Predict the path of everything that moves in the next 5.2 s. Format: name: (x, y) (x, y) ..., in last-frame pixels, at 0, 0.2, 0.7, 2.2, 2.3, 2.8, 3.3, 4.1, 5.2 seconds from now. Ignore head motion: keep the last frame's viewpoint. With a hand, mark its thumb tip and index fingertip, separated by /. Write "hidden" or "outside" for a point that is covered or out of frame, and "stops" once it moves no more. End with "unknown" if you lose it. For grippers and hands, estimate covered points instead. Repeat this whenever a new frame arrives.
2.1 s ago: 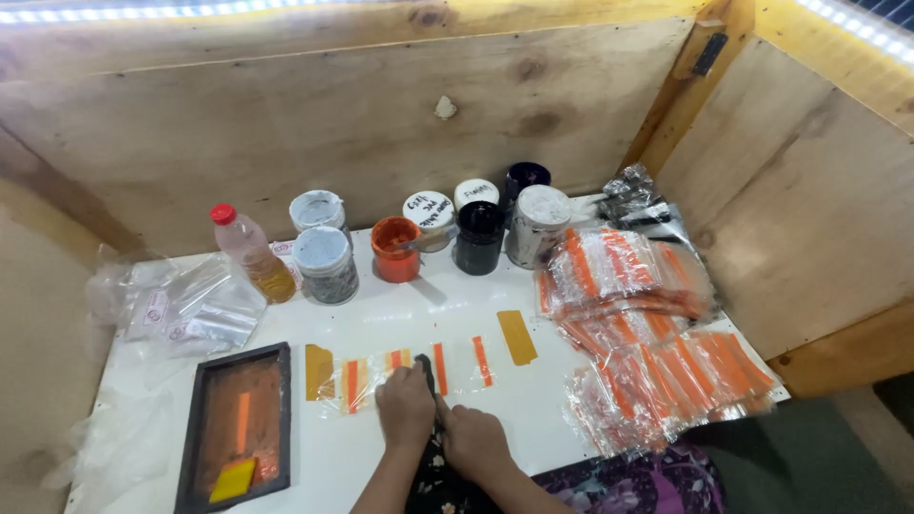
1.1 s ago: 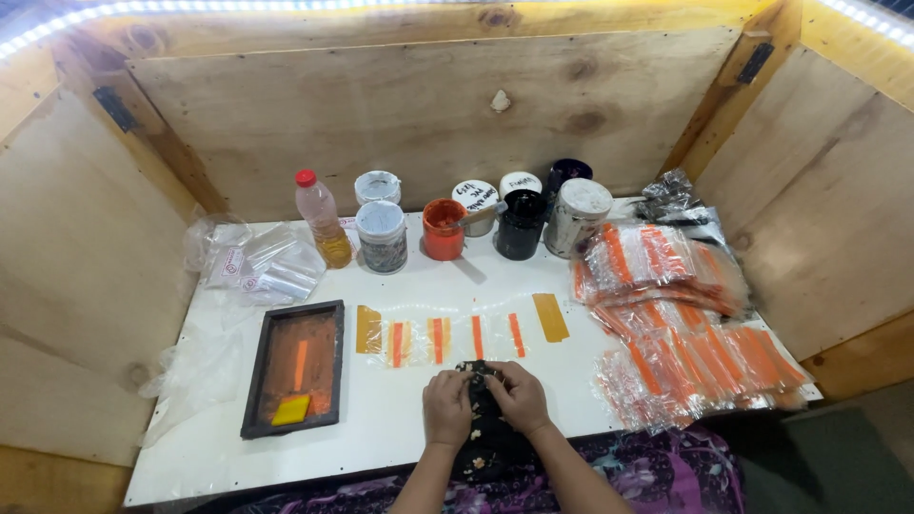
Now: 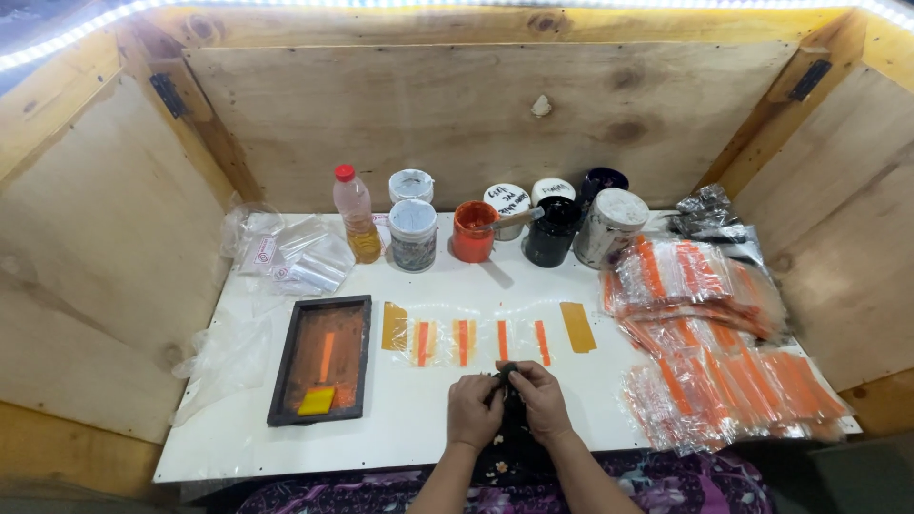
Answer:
left hand: (500, 388)/(503, 392) (499, 390)/(491, 383) (491, 392)/(479, 361) stops
right hand: (510, 375)/(506, 367) (500, 375)/(498, 351) (499, 380)/(481, 374) (491, 361)/(472, 325) (491, 350)/(473, 319) (500, 346)/(480, 312) (508, 376)/(473, 346) (507, 391)/(470, 357) (492, 346)/(471, 317)

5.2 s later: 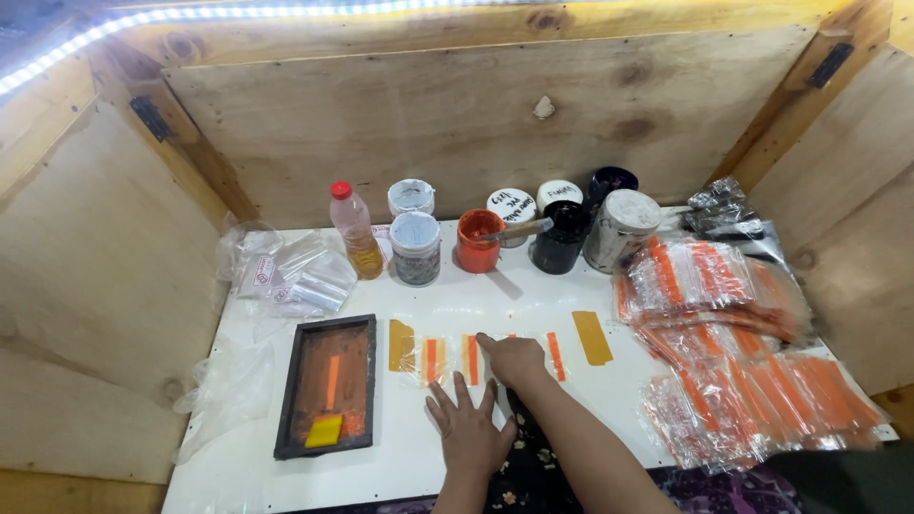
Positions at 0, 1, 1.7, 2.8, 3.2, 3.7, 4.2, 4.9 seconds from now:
black floral cloth: (527, 460) (533, 465) (506, 474) (486, 474) (500, 457) (508, 456) (486, 462) (486, 462)
clear plastic sheet with four orange stripes: (491, 357) (491, 357) (491, 357) (491, 357) (493, 357) (517, 352) stops
left hand: (514, 418)/(491, 379) (513, 419)/(491, 378) (483, 413)/(489, 401) (410, 384)/(416, 377) (412, 384)/(417, 378) (417, 388)/(431, 383) (418, 384)/(429, 388) (447, 399)/(441, 415)
right hand: (503, 365)/(480, 334) (510, 419)/(487, 388) (493, 403)/(489, 406) (473, 435)/(467, 400) (535, 406)/(537, 381) (545, 387)/(559, 355) (483, 408)/(475, 396) (473, 405)/(480, 372)

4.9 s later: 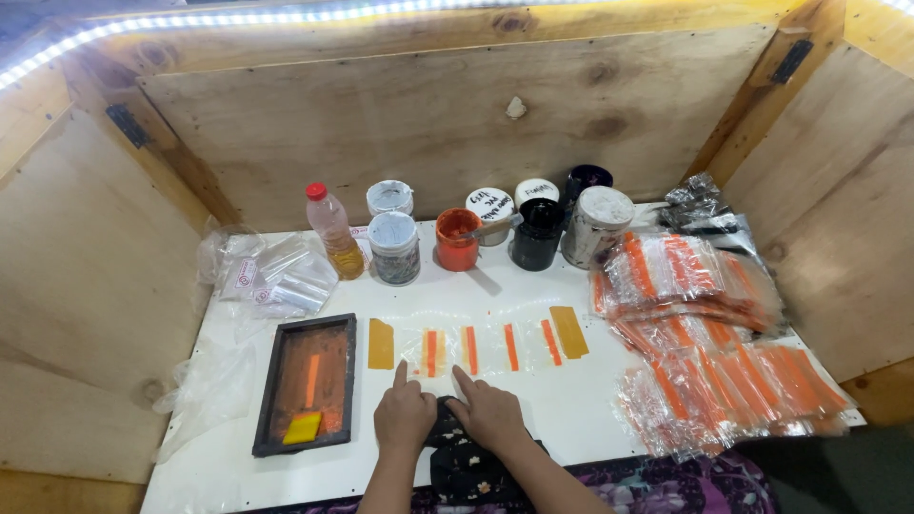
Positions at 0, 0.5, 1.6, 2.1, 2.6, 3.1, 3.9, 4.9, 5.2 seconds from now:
black floral cloth: (460, 457) (473, 457) (471, 448) (473, 446) (484, 457) (467, 463) (466, 466) (464, 459) (465, 453)
left hand: (422, 396)/(416, 412) (437, 409)/(431, 423) (436, 407)/(431, 415) (432, 392)/(431, 384) (451, 394)/(460, 367) (443, 389)/(455, 367) (449, 384)/(459, 367) (450, 372)/(458, 347) (450, 374)/(460, 340)
right hand: (448, 402)/(456, 369) (468, 367)/(459, 355) (437, 331)/(416, 327) (498, 385)/(494, 371) (498, 384)/(484, 367) (456, 397)/(460, 370) stops

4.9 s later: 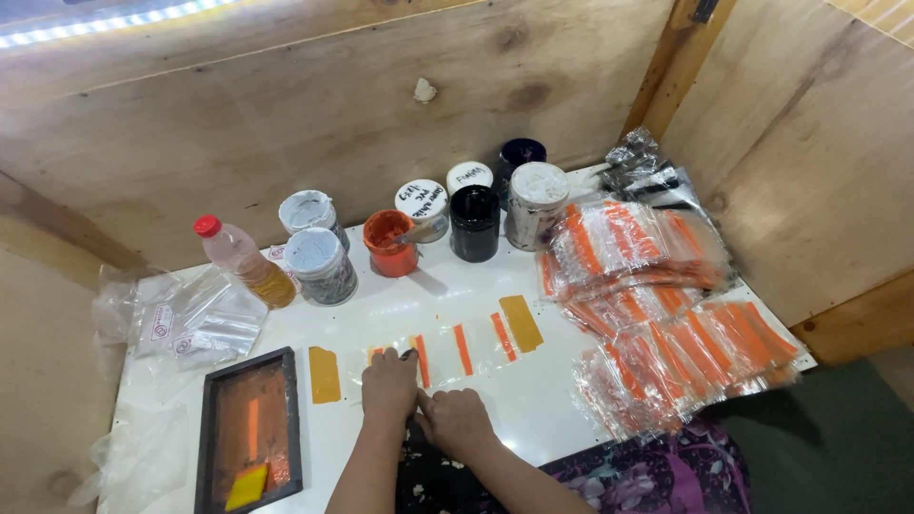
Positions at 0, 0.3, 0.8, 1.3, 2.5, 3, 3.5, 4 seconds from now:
black floral cloth: (431, 477) (431, 471) (430, 465) (457, 484) (440, 474) (449, 466) (450, 467) (449, 475)
left hand: (404, 388)/(410, 359) (404, 390)/(410, 351) (395, 359)/(393, 322) (421, 428)/(430, 418) (404, 422)/(389, 403) (420, 422)/(394, 385) stops
right hand: (415, 411)/(416, 392) (413, 411)/(417, 391) (420, 411)/(422, 396) (435, 414)/(417, 399) (432, 370)/(433, 376) (421, 396)/(405, 395) (414, 390)/(400, 382) (420, 399)/(395, 383)

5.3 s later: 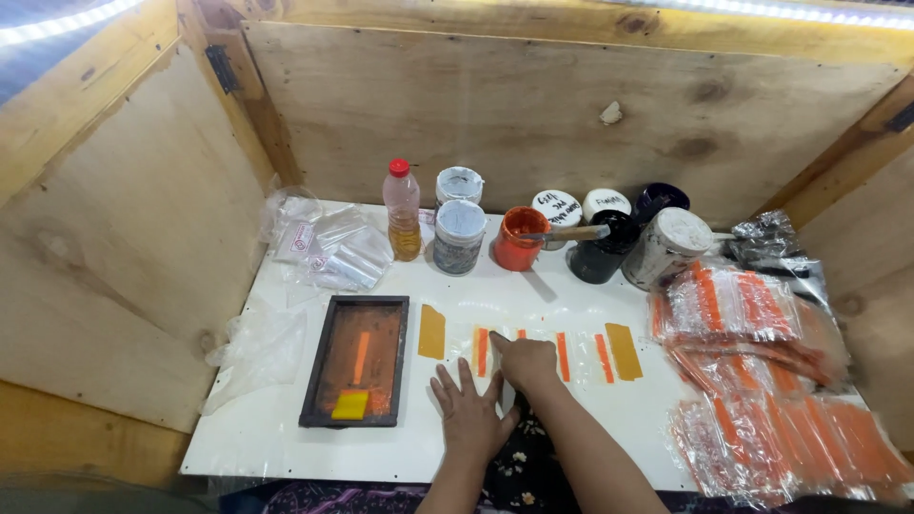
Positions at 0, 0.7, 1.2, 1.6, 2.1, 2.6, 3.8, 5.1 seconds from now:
black floral cloth: (526, 457) (523, 455) (530, 448) (527, 445) (526, 457) (524, 468) (520, 470) (508, 451)
left hand: (520, 408)/(500, 366) (516, 402)/(498, 366) (517, 404)/(498, 370) (515, 404)/(496, 368) (513, 407)/(489, 362) (506, 402)/(470, 357) (501, 407)/(502, 397) (447, 378)/(434, 364)
right hand: (512, 362)/(493, 332) (515, 403)/(491, 366) (510, 362)/(491, 328) (510, 361)/(492, 332) (520, 401)/(496, 363) (514, 404)/(501, 361) (507, 408)/(500, 407) (511, 389)/(513, 371)

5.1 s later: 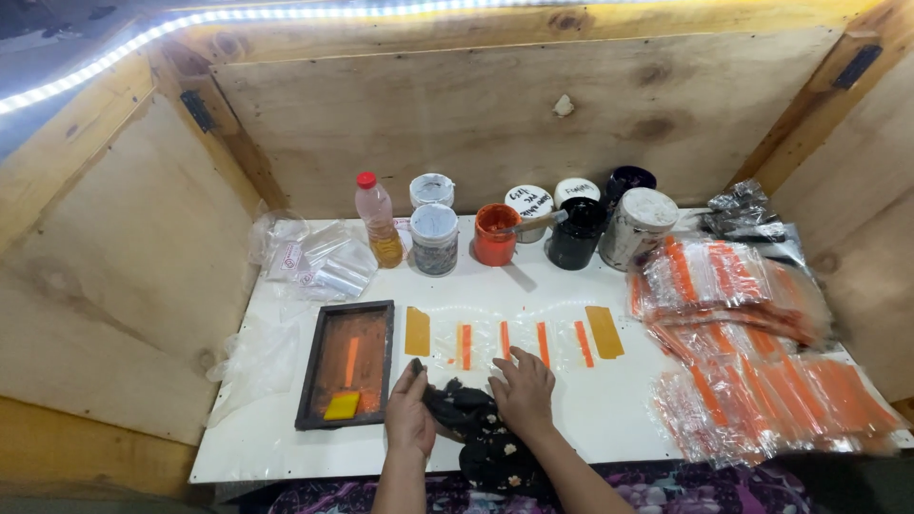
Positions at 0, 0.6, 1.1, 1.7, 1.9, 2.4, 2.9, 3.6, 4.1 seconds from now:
black floral cloth: (488, 437) (473, 452) (473, 455) (475, 453) (478, 449) (503, 454) (510, 456) (480, 455) (481, 456)
clear plastic sheet with four orange stripes: (523, 343) (522, 343) (523, 343) (522, 342) (522, 342) (526, 341) (548, 342) stops
left hand: (425, 373)/(415, 361) (438, 382)/(456, 358) (439, 381)/(457, 356) (424, 375)/(443, 349) (423, 387)/(446, 358) (428, 394)/(450, 361) (448, 406)/(476, 373) (455, 383)/(483, 367) (458, 385)/(482, 374)
right hand: (492, 379)/(494, 362) (445, 394)/(451, 365) (444, 395)/(454, 366) (453, 396)/(465, 400) (476, 387)/(477, 380) (560, 378)/(568, 370) (586, 366)/(591, 349) (491, 395)/(490, 381) (481, 399)/(485, 377)

